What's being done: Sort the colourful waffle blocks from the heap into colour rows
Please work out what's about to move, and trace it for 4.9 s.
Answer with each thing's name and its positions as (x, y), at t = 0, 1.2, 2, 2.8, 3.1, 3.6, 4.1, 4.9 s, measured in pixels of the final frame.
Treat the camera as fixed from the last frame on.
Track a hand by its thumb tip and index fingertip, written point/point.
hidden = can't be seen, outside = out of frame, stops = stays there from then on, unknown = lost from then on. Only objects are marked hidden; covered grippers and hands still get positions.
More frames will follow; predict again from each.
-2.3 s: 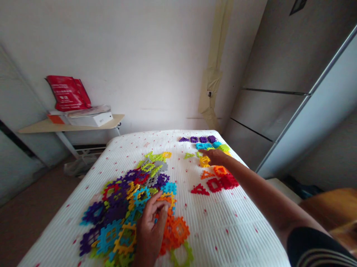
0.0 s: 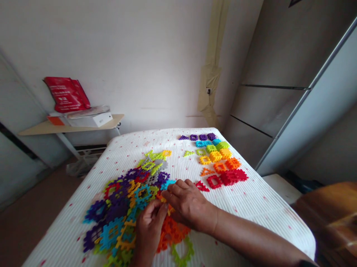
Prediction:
yellow square waffle block: (163, 199) (203, 158) stops
yellow square waffle block: (167, 154) (167, 154) (164, 154) (168, 195) (166, 202) (177, 188) (216, 152) (214, 154)
left hand: (168, 204)/(165, 212) (166, 203)/(168, 202) (164, 202)/(167, 204) (159, 200)/(161, 196) (162, 202)/(162, 205) (159, 201)/(163, 200) (160, 201)/(164, 208) (160, 201)/(163, 207)
right hand: (168, 214)/(162, 198) (207, 165)/(201, 157) (169, 157)/(164, 152) (172, 192)/(170, 185) (167, 206)/(164, 193) (181, 195)/(172, 178) (222, 157)/(213, 150) (221, 158)/(211, 152)

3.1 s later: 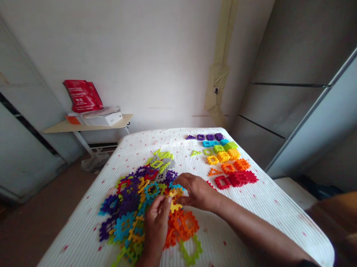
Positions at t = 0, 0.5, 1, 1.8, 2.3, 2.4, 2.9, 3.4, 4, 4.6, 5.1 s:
yellow square waffle block: (176, 199) (186, 186) (224, 152) (222, 154) (224, 157) stops
heap of colourful waffle blocks: (145, 205) (145, 205) (145, 205) (145, 205) (145, 205) (145, 205) (145, 205) (145, 205) (148, 204) (149, 191) (148, 191)
lime green square frame block: (191, 249) (191, 249) (191, 249) (191, 249) (191, 249) (191, 249) (191, 249) (193, 249) (186, 255) hidden hidden
yellow square waffle block: hidden hidden hidden hidden hidden hidden hidden (142, 230) (140, 226) (142, 210) (143, 203)
left hand: (171, 198)/(171, 202) (168, 197)/(171, 198) (169, 198)/(172, 205) (169, 198)/(172, 204) (161, 199)/(167, 195) (160, 198)/(166, 193) (140, 182)/(150, 177) (101, 168)/(112, 167) outside/(133, 225) (142, 232)/(139, 203) (132, 224)/(134, 203)
right hand: (176, 203)/(173, 190) (189, 193)/(181, 176) (230, 158)/(220, 150) (229, 158)/(219, 152) (206, 189)/(201, 189) (201, 196)/(201, 201) (197, 209)/(196, 211) outside/(182, 245) outside/(168, 253) (170, 229)/(158, 213) (171, 212)/(164, 202)

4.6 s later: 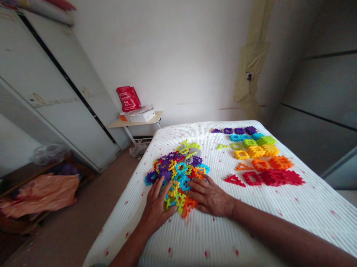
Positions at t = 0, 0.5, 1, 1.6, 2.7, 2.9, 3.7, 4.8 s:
yellow square waffle block: (173, 188) (174, 183) (178, 188) (178, 188) (178, 186) (177, 183) (197, 182) (240, 151)
left hand: (174, 205)/(171, 183) (166, 197)/(167, 182) (164, 203)/(170, 189) (169, 198)/(170, 188) (174, 192)/(177, 191) (173, 190)/(175, 190) (189, 180)/(185, 176) (191, 184)/(190, 179)
right hand: (197, 208)/(186, 193) (197, 195)/(191, 186) (204, 192)/(199, 188) (206, 192)/(203, 193) (205, 193)/(203, 193) (205, 192)/(202, 192) (201, 197)/(200, 174) (246, 155)/(237, 146)

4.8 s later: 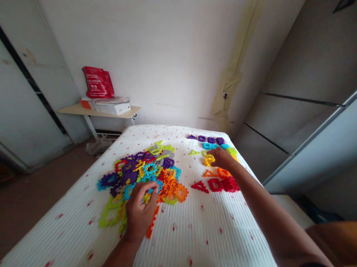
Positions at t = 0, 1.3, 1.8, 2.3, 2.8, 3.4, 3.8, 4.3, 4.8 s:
yellow square waffle block: hidden (138, 166) (138, 166) (141, 159) (169, 181) (190, 174) (209, 158) stops
left hand: (156, 191)/(155, 186) (135, 179)/(138, 175) (137, 171)/(140, 170) (135, 164)/(136, 162) (165, 182)/(159, 169) (168, 186)/(165, 173) (166, 186)/(166, 178) (165, 185)/(166, 178) (135, 166)/(140, 163)
right hand: (213, 163)/(207, 154) (203, 170)/(197, 161) (180, 190)/(180, 192) (182, 189)/(180, 189) (173, 194)/(173, 173) (189, 179)/(184, 167) (211, 165)/(208, 155) (211, 165)/(207, 156) (198, 175)/(194, 170)

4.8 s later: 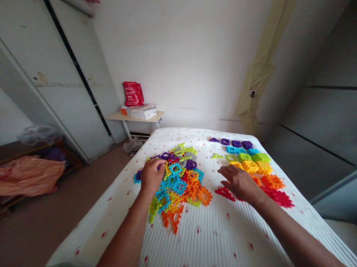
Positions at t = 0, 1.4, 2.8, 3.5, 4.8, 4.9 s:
yellow square waffle block: (166, 170) (193, 182) (234, 165) (237, 166) stops
yellow triangle waffle block: hidden hidden hidden (170, 173) (176, 164) (183, 166)
left hand: (163, 165)/(166, 163) (190, 182)/(184, 170) (191, 185)/(192, 180) (172, 179)/(171, 173) (170, 169)/(168, 169) (177, 172)/(175, 171)
right hand: (223, 181)/(218, 174) (200, 198)/(199, 177) (239, 170)/(232, 161) (204, 198)/(206, 201) (208, 194)/(203, 193) (208, 186)/(204, 184)

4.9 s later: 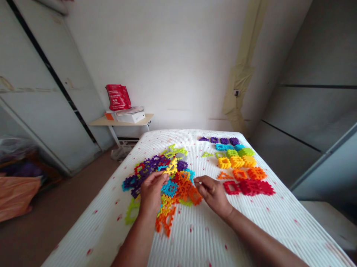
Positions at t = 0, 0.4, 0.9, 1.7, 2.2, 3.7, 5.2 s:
yellow triangle waffle block: (172, 168) (187, 177) (196, 159) (206, 164) (209, 164) stops
lime green triangle waffle block: hidden hidden hidden hidden hidden (172, 160) (206, 153)
left hand: (166, 174)/(164, 173) (183, 188)/(183, 187) (182, 188)/(184, 182) (172, 183)/(173, 181) (162, 180)/(165, 177) (169, 161)/(170, 164) (205, 157)/(202, 154)
right hand: (197, 184)/(194, 183) (191, 177)/(192, 172) (197, 164)/(197, 157) (209, 164)/(208, 163) (196, 180)/(197, 182) (195, 187)/(196, 191) (221, 201)/(219, 204)

